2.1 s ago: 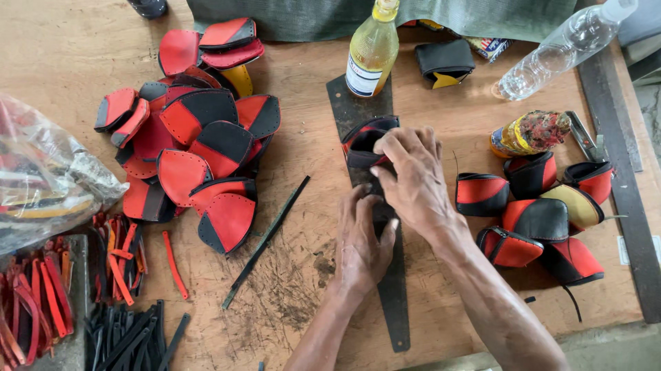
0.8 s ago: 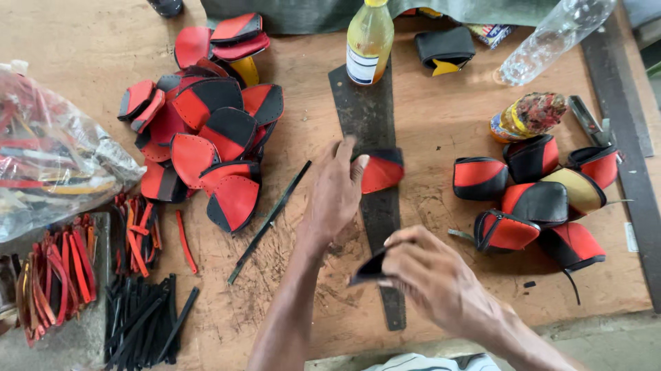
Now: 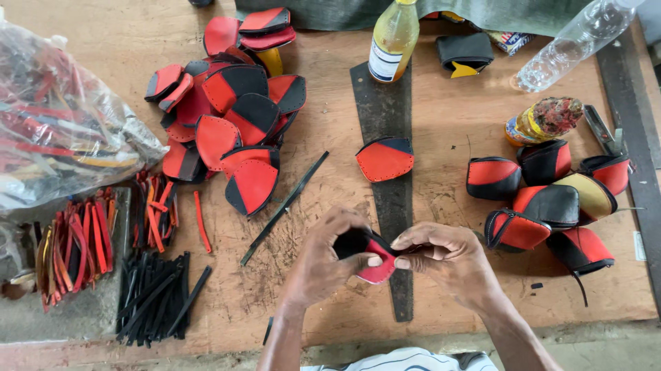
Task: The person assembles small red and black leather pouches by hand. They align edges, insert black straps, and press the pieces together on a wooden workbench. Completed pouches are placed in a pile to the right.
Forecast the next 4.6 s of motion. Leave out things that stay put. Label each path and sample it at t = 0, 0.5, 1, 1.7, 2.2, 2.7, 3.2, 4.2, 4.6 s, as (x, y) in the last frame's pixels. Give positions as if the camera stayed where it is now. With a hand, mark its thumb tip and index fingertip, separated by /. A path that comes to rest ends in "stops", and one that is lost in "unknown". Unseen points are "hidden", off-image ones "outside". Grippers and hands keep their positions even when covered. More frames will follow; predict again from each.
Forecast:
red and black leather pouch with zipper: (367, 255) (393, 277) (368, 270) (382, 268) (359, 242) (358, 238) (350, 240) (360, 241) (357, 239)
left hand: (378, 262)/(368, 236) (382, 268)/(383, 259) (355, 245)/(366, 245) (364, 236)/(370, 248) (345, 222)/(354, 217) (371, 240)/(360, 218) (359, 250)/(357, 219) (358, 235)/(352, 222) (353, 240)/(350, 224)
right hand: (404, 264)/(401, 249) (406, 240)/(393, 224) (389, 244)/(382, 250) (386, 234)/(383, 244) (367, 260)/(360, 213) (376, 241)/(368, 220) (371, 235)/(368, 228) (379, 231)/(376, 225) (382, 240)/(378, 229)

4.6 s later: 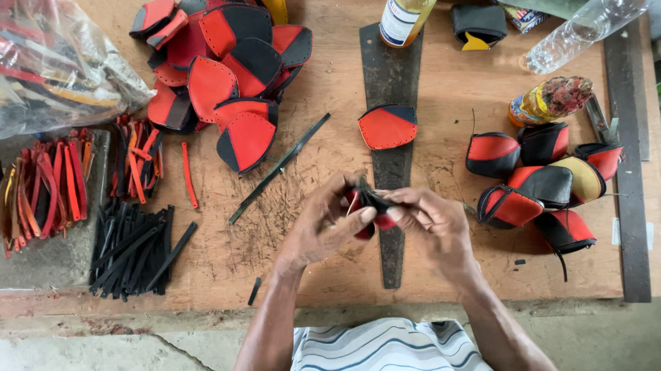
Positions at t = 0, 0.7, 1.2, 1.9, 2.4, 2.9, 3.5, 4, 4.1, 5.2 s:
red and black leather pouch with zipper: (369, 209) (357, 227) (356, 232) (363, 231) (369, 228) (366, 235) (370, 236) (370, 238) (369, 239) (366, 246)
left hand: (367, 210)/(363, 193) (363, 230)/(353, 202) (363, 233)/(349, 207) (365, 222)/(354, 205) (376, 242)/(371, 206) (368, 229)/(363, 213) (363, 227)/(359, 216) (363, 232)/(359, 220) (362, 229)/(359, 217) (367, 236)/(364, 222)
right hand: (395, 212)/(391, 200) (378, 216)/(369, 205) (379, 221)/(372, 212) (375, 212)/(375, 203) (384, 223)/(378, 212) (381, 226)/(377, 222) (384, 226)/(378, 221) (386, 228)/(380, 225) (385, 226)/(378, 221) (376, 240)/(377, 225)

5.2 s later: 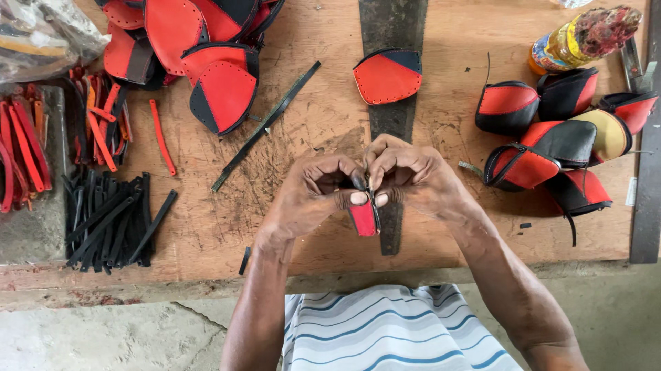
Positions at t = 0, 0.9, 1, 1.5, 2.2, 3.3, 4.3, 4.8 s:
left hand: (365, 201)/(362, 185) (358, 204)/(359, 192) (358, 205)/(358, 194) (358, 215)/(353, 201) (363, 206)/(357, 172) (370, 208)/(367, 168) (361, 203)/(360, 166) (363, 200)/(360, 163)
right hand: (375, 204)/(377, 188) (377, 207)/(372, 194) (375, 208)/(372, 197) (376, 214)/(373, 203) (379, 199)/(375, 191) (384, 205)/(375, 191) (375, 202)/(373, 185) (370, 198)/(371, 182)

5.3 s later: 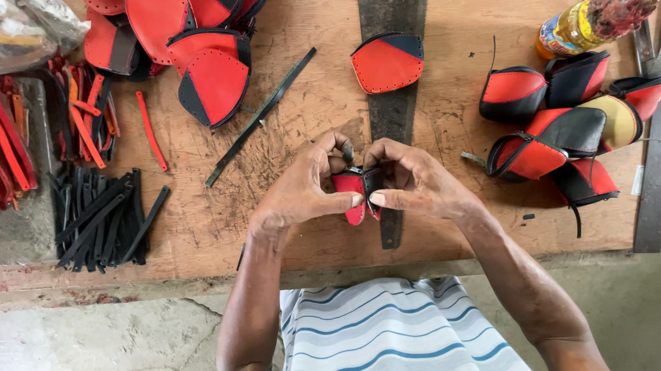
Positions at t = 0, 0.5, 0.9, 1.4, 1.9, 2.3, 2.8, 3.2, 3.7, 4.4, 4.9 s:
red and black leather pouch with zipper: (357, 194) (355, 195) (359, 197) (358, 199) (360, 200) (358, 197) (354, 197) (355, 205) (375, 213) (361, 204) (362, 202)
left hand: (360, 198)/(354, 156) (362, 198)/(353, 153) (360, 197)/(355, 157) (362, 195)/(350, 164) (362, 215)/(365, 169) (362, 207)/(357, 162) (358, 201)/(353, 158) (365, 204)/(363, 161) (354, 217)/(365, 173) (365, 196)/(364, 195) (363, 201)/(361, 199)
right hand: (375, 199)/(366, 167) (369, 199)/(367, 172) (375, 195)/(368, 174) (370, 191)/(366, 173) (377, 207)/(365, 174) (375, 206)/(364, 171) (366, 206)/(359, 171) (390, 173)/(382, 140) (398, 185)/(396, 177) (381, 199)/(377, 190) (379, 191)/(382, 189)

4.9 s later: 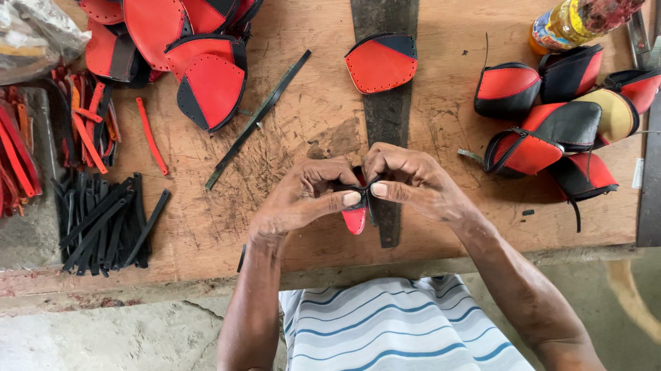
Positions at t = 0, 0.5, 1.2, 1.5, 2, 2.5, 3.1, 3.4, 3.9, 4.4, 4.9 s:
red and black leather pouch with zipper: (358, 203) (359, 200) (360, 205) (363, 204) (362, 198) (356, 188) (346, 179) (351, 192) (347, 181) (355, 187) (345, 192)
left hand: (359, 202)/(357, 200) (358, 195)/(356, 193) (361, 204)/(358, 165) (361, 206)/(359, 166) (363, 197)/(355, 159) (352, 182)/(341, 158) (354, 183)/(339, 168) (351, 208)/(341, 176) (349, 178)/(337, 164) (353, 181)/(348, 171) (346, 205)/(335, 176)
right hand: (374, 192)/(378, 190) (369, 189)/(376, 187) (375, 204)/(368, 186) (374, 204)/(374, 198) (370, 198)/(377, 194) (364, 219)/(367, 161) (390, 180)/(388, 179) (387, 181)/(382, 148) (373, 195)/(369, 178) (378, 183)/(380, 176) (402, 156)/(401, 157)

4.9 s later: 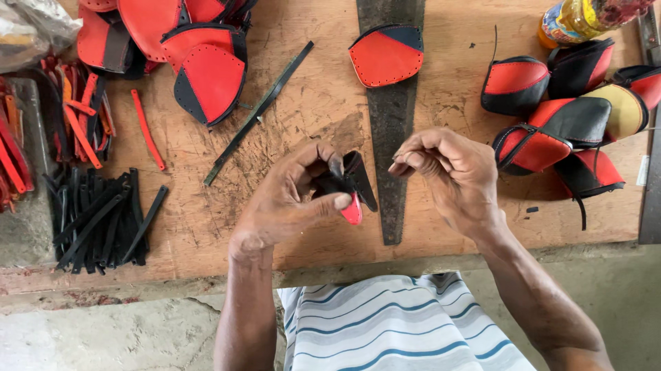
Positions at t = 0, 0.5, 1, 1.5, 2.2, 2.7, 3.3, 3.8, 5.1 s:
red and black leather pouch with zipper: (348, 189) (367, 212) (367, 208) (366, 205) (368, 203) (362, 197) (368, 197) (371, 196) (360, 158)
left hand: (349, 202)/(338, 172) (366, 226)/(363, 190) (368, 228)/(367, 173) (369, 217)/(361, 171) (373, 215)/(366, 168) (362, 205)/(357, 158) (369, 199)/(364, 153) (373, 208)/(365, 160) (347, 165)/(342, 147)
right hand: (407, 151)/(406, 153) (386, 228)/(370, 211) (389, 228)/(387, 215) (385, 222)/(379, 210) (386, 221)/(372, 208) (372, 214)/(376, 200) (381, 199)/(385, 195) (384, 192)/(368, 184) (382, 163)/(387, 141)

